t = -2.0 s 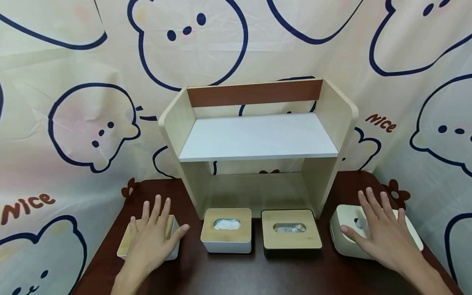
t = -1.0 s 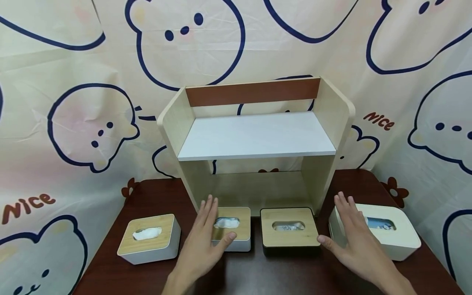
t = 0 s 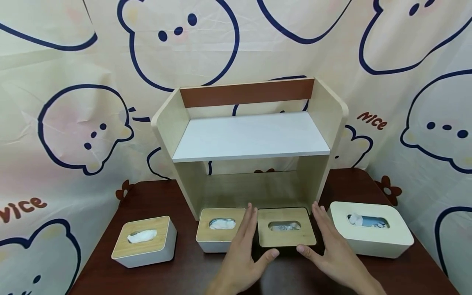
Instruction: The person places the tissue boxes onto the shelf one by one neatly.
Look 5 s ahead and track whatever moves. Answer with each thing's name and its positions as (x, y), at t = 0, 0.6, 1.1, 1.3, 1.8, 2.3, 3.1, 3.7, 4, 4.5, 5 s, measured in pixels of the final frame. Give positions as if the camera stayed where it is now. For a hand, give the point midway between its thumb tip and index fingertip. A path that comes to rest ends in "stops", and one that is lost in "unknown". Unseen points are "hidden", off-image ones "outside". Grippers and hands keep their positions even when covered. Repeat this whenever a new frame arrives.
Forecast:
black tissue box with wooden lid: (285, 230) (285, 230) (285, 230) (285, 231) (286, 231) (286, 228) (285, 216) (284, 206) (282, 202) (280, 197) (279, 195)
left hand: (262, 227) (265, 230) (261, 235) (260, 235) (258, 236) (259, 234) (258, 221) (257, 210) (256, 207) (255, 200) (255, 197)
right hand: (300, 224) (297, 226) (301, 233) (302, 234) (303, 235) (306, 232) (305, 219) (302, 209) (300, 205) (296, 199) (296, 196)

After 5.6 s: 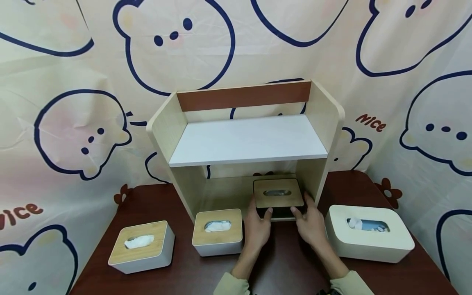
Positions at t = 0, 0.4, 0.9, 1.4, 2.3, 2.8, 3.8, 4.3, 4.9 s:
small white tissue box with wooden lid: (218, 232) (218, 232) (218, 232) (218, 232) (218, 232) (218, 232) (224, 218) (224, 210) (224, 204)
left hand: (257, 201) (259, 199) (249, 200) (224, 206) (194, 228) (196, 234) (201, 222) (202, 214) (202, 207)
right hand: (295, 199) (294, 198) (279, 204) (256, 214) (233, 232) (232, 232) (239, 219) (239, 210) (238, 203)

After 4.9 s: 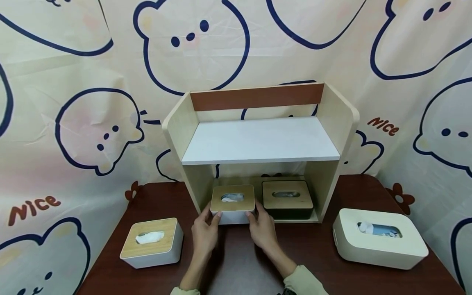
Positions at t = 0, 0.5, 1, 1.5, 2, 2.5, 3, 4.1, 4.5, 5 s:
left hand: (211, 206) (210, 203) (211, 202) (211, 203) (208, 205) (203, 213) (177, 222) (118, 239) (116, 244) (121, 246)
right hand: (246, 203) (246, 201) (246, 201) (245, 201) (246, 205) (236, 215) (219, 220) (180, 235) (175, 241) (169, 250)

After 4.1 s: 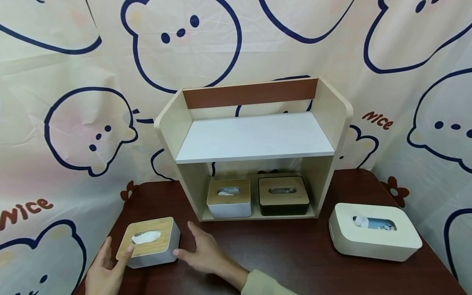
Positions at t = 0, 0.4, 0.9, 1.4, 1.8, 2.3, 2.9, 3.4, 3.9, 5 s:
large white tissue box with wooden lid: (148, 242) (148, 242) (148, 242) (156, 240) (162, 240) (163, 235) (167, 230) (171, 223) (186, 214) (212, 184)
left hand: (113, 240) (111, 245) (117, 248) (133, 249) (141, 250) (135, 249) (136, 243) (139, 234) (155, 221) (180, 185)
right hand: (177, 235) (171, 240) (165, 250) (171, 244) (178, 239) (182, 230) (187, 225) (193, 218) (208, 209) (236, 182)

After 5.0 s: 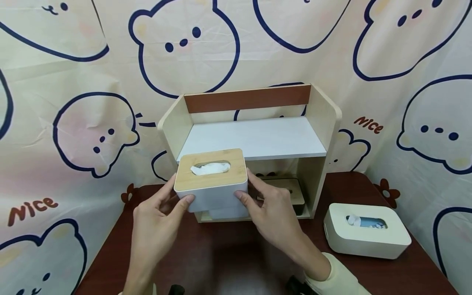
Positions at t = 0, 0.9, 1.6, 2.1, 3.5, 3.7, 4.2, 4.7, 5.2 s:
large white tissue box with wooden lid: (212, 180) (211, 146) (208, 131) stops
left hand: (182, 182) (182, 145) (180, 130) (177, 128) (180, 159) (188, 175) (223, 200) (252, 205) (279, 210)
right hand: (234, 179) (233, 144) (227, 129) (223, 126) (238, 154) (245, 170) (268, 196) (290, 204) (323, 206)

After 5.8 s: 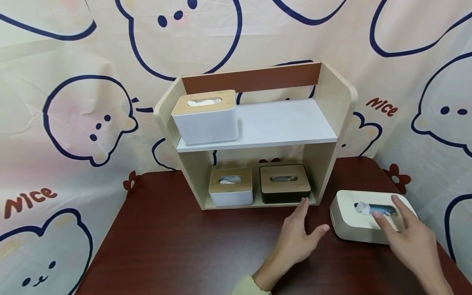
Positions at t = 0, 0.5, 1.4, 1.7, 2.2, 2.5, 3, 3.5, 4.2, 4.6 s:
cream plastic tissue box: (375, 217) (375, 217) (377, 217) (375, 219) (372, 222) (365, 219) (341, 215) (310, 208) (287, 203) (284, 196)
left hand: (313, 210) (330, 214) (341, 216) (338, 215) (333, 218) (324, 217) (301, 215) (272, 211) (249, 208) (245, 200)
right hand: (383, 202) (414, 214) (400, 220) (401, 223) (403, 228) (397, 226) (372, 220) (337, 211) (314, 206) (313, 199)

